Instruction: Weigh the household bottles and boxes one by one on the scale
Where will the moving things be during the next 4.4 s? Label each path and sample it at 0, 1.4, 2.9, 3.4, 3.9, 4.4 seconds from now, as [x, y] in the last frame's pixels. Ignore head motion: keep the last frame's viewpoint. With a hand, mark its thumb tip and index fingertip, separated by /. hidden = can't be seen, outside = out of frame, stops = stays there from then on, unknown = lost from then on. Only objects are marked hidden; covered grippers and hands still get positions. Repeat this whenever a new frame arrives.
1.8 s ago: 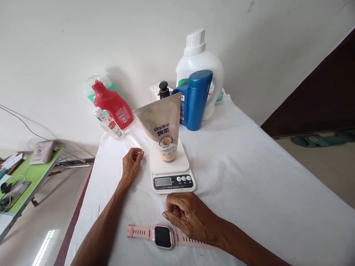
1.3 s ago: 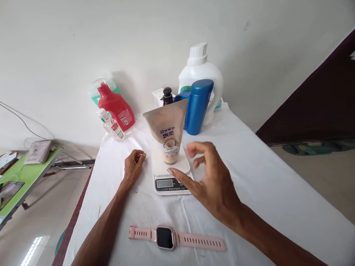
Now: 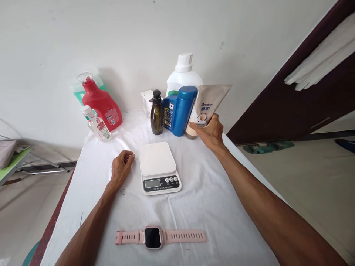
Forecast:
small clear bottle with white cap: [98, 125] [107, 125] [156, 141] [156, 141] [156, 141] [154, 138]
left hand: [133, 156]/[132, 157] [118, 132]/[107, 128] unknown
right hand: [189, 124]/[205, 120] [153, 220]/[167, 221] [155, 219]/[165, 220] [154, 221]/[165, 221] [151, 166]/[168, 148] [147, 151]/[158, 136]

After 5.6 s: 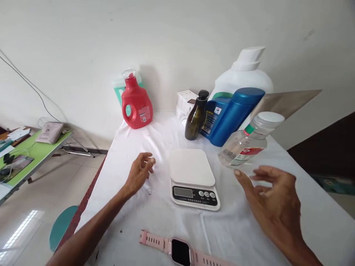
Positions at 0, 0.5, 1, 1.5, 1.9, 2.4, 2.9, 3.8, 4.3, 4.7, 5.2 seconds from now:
red detergent jug: [136, 104] [138, 104] [129, 121] [116, 158] [184, 135] [197, 139] [202, 136] [188, 135] [188, 135] [197, 136] [308, 159]
left hand: [155, 156]/[153, 154] [136, 102]/[129, 107] [128, 122]/[122, 133] [110, 162]/[93, 180] [178, 148]/[146, 169] [195, 143]/[171, 158] [189, 139]/[176, 159] [156, 145]/[154, 159] [150, 132]/[158, 140] [206, 139]/[176, 158] outside/[260, 187]
right hand: [233, 169]/[254, 167] [233, 177]/[233, 183] [235, 178]/[235, 184] [236, 179]/[237, 185] [239, 180]/[239, 185] [239, 180]/[238, 185] [237, 178]/[237, 184] [237, 180]/[236, 184] [240, 181]/[236, 185] [240, 230]/[252, 248] [283, 250]/outside

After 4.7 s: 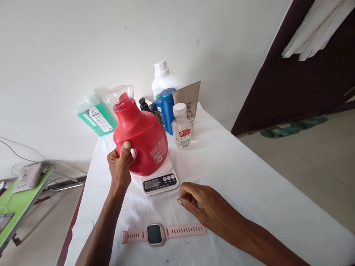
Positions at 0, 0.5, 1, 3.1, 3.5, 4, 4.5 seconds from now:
red detergent jug: [141, 138] [191, 132] [199, 128] [200, 121] stops
translucent jug of green liquid: [96, 117] [96, 117] [96, 117] [101, 119] [94, 141] [115, 140] [136, 136]
left hand: [127, 142]/[123, 161] [174, 137]/[159, 161] [198, 127]/[184, 146] [95, 114]/[94, 121] [88, 141]/[81, 151] [101, 144]/[93, 154] [128, 137]/[121, 148]
right hand: [181, 196]/[189, 205] [203, 197]/[212, 213] [212, 188]/[209, 168] [202, 186]/[202, 169] [199, 185]/[202, 171] [202, 187]/[202, 175] [203, 188]/[201, 176]

